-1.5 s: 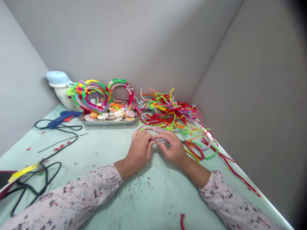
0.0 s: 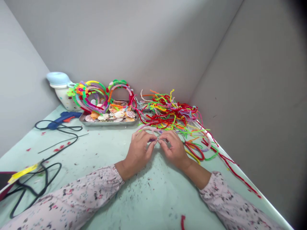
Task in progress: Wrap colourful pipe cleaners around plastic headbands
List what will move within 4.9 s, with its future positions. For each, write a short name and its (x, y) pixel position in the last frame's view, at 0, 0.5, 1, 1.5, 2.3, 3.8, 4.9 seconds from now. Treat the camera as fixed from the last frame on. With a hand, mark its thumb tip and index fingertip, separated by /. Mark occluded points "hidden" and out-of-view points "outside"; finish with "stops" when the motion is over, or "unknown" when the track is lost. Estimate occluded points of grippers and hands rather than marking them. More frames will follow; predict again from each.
light pink pipe cleaner: (156, 137) (157, 137) (157, 136) (161, 141) (168, 127) (174, 143) (162, 152)
right hand: (160, 141)/(159, 141) (160, 141)/(159, 141) (159, 139)/(157, 135) (156, 143)/(153, 138) (159, 144)/(157, 130) (158, 144)/(156, 139) (164, 143)/(157, 138)

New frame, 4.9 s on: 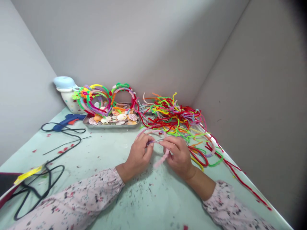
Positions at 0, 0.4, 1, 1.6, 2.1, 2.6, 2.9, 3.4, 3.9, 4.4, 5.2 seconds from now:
light pink pipe cleaner: (164, 157) (168, 151) (171, 155) (172, 139) (169, 132) (164, 130) (161, 131) (159, 129) (155, 129) (154, 133) (154, 132)
right hand: (166, 147)/(159, 142) (163, 145)/(158, 142) (160, 146)/(160, 144) stops

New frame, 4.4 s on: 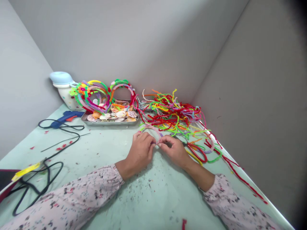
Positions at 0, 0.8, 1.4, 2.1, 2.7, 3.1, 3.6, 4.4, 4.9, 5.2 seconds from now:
light pink pipe cleaner: (153, 130) (154, 129) (153, 132) (152, 135) (151, 134) (156, 143) stops

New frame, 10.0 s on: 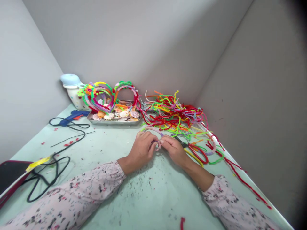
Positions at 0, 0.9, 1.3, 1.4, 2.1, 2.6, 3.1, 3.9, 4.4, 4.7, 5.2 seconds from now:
right hand: (161, 140)/(160, 148) (159, 144)/(158, 144) (159, 143)/(157, 139) (159, 142)/(157, 139) (160, 141)/(159, 140) (160, 141)/(159, 141) (160, 142)/(160, 142) (161, 142)/(160, 144) stops

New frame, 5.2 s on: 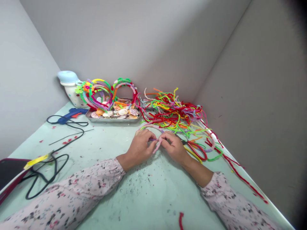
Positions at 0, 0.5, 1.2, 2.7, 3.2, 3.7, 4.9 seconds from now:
light pink pipe cleaner: (158, 145) (159, 147) (159, 144) (152, 148) (152, 150) (151, 152) (154, 153)

